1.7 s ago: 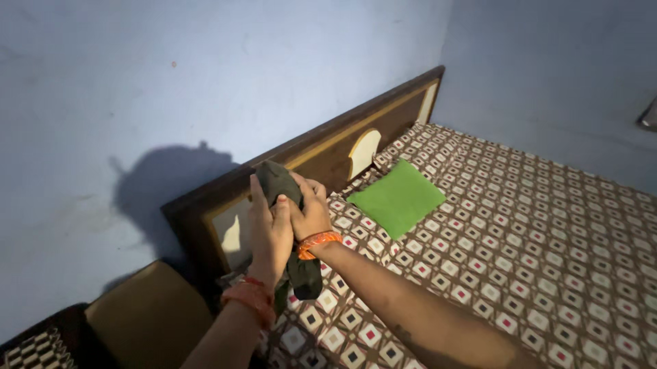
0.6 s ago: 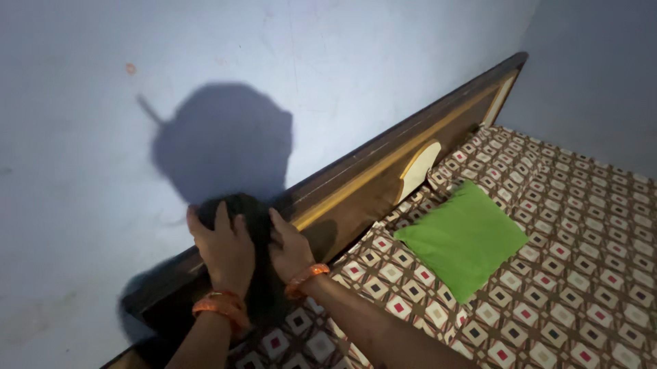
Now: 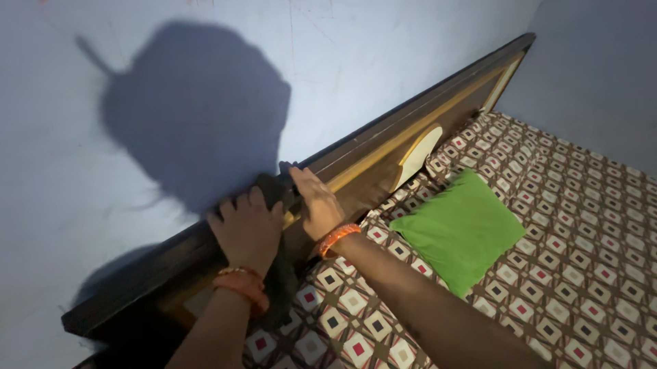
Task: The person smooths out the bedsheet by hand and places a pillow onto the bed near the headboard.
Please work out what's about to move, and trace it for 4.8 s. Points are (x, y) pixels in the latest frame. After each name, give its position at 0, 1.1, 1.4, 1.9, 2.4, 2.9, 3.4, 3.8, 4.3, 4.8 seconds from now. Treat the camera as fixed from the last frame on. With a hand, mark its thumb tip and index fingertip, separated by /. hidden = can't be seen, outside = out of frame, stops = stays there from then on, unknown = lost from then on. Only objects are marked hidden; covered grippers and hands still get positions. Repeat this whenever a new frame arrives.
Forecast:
dark green cloth: (273, 231) (313, 215) (301, 220) (255, 256) (180, 309) (147, 334) (146, 341) (123, 347) outside outside
left hand: (278, 207)/(252, 192) (319, 178)/(304, 172) (307, 185)/(287, 184) (260, 213)/(238, 211) (187, 260)/(163, 250) (142, 290)/(117, 280) (113, 312)/(70, 306) (109, 338)/(67, 332) outside outside
right hand: (312, 205)/(293, 168) (327, 190)/(321, 137) (324, 195)/(319, 138) (319, 196)/(315, 141) (333, 194)/(318, 161) (280, 256)/(267, 198) (206, 330)/(202, 275) outside/(155, 306) outside outside

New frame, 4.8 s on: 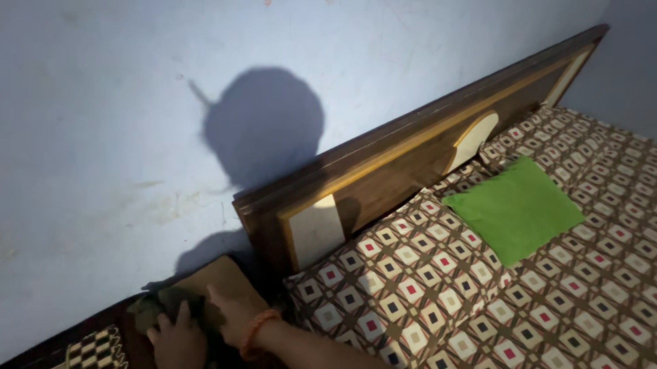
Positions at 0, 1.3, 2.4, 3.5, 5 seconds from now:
brown patterned pillow: (400, 277) (400, 277) (408, 261) (373, 223) (391, 277)
left hand: (197, 323)/(189, 307) (355, 269)/(342, 263) (366, 257)/(346, 253) (352, 220)/(342, 207) (508, 344)/(492, 298)
right hand: (225, 326)/(213, 290) (416, 267)/(421, 261) (375, 246)/(369, 235) (389, 195)/(385, 175) (501, 305)/(481, 277)

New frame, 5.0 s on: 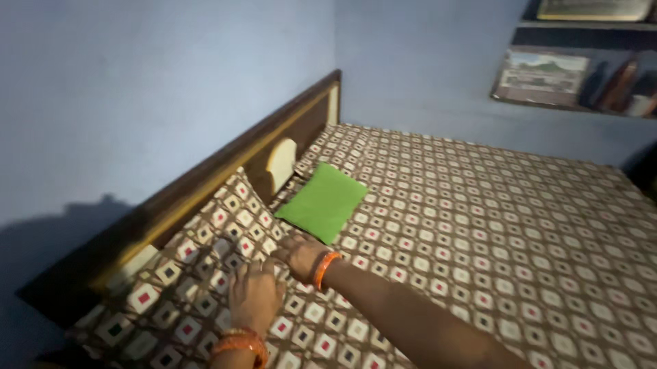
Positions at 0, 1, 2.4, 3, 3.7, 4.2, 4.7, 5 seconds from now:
left hand: (285, 284)/(269, 261) (436, 264)/(430, 246) (590, 249)/(588, 225) (522, 214)/(525, 196) (446, 233)/(450, 218) (371, 231)/(377, 213) (313, 231)/(315, 215) (306, 240)/(313, 227)
right hand: (288, 265)/(272, 253) (430, 256)/(422, 227) (581, 230)/(575, 205) (530, 206)/(524, 189) (451, 225)/(455, 208) (375, 228)/(380, 210) (330, 240)/(334, 225) (312, 240)/(317, 228)

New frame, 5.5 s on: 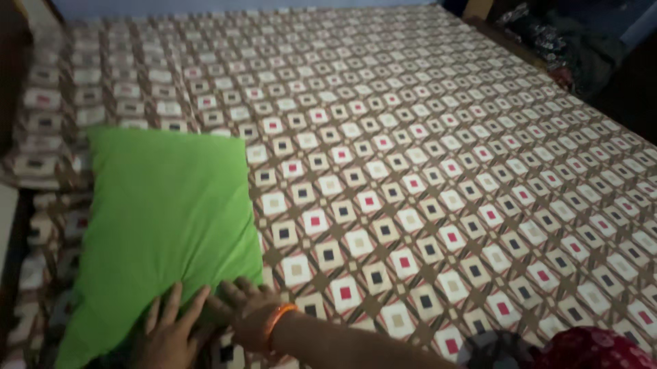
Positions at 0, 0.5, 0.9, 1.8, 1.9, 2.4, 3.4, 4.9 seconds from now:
green pillow: (167, 231) (167, 231) (167, 231) (119, 249) (78, 261) (2, 292) (35, 269) (54, 223)
left hand: (209, 330)/(207, 289) (206, 335)/(197, 297) (119, 319)/(87, 308) (36, 347)/(4, 333) outside outside (120, 333)/(97, 308) (204, 229)/(188, 209)
right hand: (228, 340)/(209, 296) (224, 348)/(203, 300) (208, 356)/(205, 295) (195, 345)/(176, 290) (163, 349)/(135, 301) outside/(74, 340) (174, 358)/(174, 299) (204, 304)/(197, 280)

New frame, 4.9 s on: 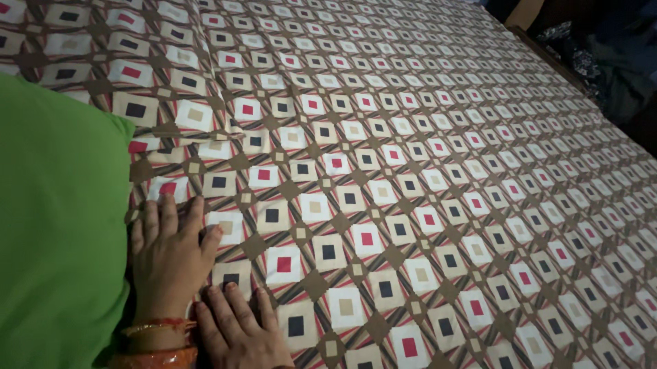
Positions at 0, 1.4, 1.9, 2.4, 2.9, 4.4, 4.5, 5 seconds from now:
left hand: (220, 228)/(199, 197) (187, 224)/(176, 193) (199, 225)/(184, 194) (201, 226)/(188, 196) (200, 222)/(192, 197) (200, 182)/(185, 165) (184, 159)/(163, 149) (137, 82)/(109, 123)
right hand: (210, 338)/(204, 302) (202, 232)/(193, 189) (209, 227)/(200, 193) (212, 231)/(205, 196) (211, 226)/(206, 194) (220, 219)/(204, 174) (215, 192)/(201, 163) (201, 157)/(180, 102)

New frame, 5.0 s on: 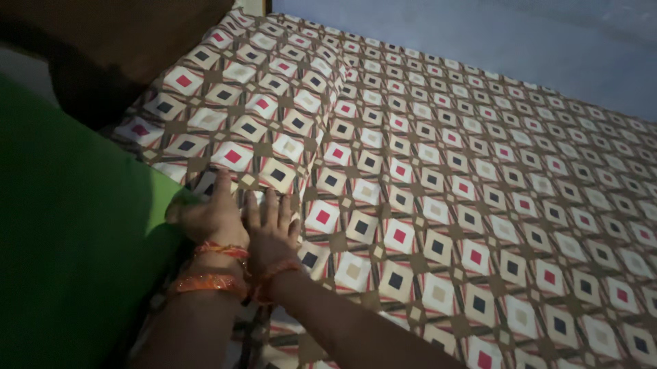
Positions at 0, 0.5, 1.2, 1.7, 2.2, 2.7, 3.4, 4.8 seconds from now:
brown patterned pillow: (244, 103) (245, 105) (241, 98) (183, 77) (186, 81) (201, 97) (225, 107) (218, 78)
left hand: (220, 172)/(185, 198) (200, 172)/(226, 172) (179, 86)/(150, 67) (104, 80)/(60, 40) (79, 44)/(24, 42) outside (222, 36)/(199, 2) (234, 28)/outside
right hand: (247, 252)/(253, 195) (267, 201)/(268, 167) (262, 216)/(286, 158) (183, 194)/(184, 139) (256, 140)/(265, 132) (261, 141)/(286, 124) (244, 149)/(277, 107) (245, 140)/(272, 105)

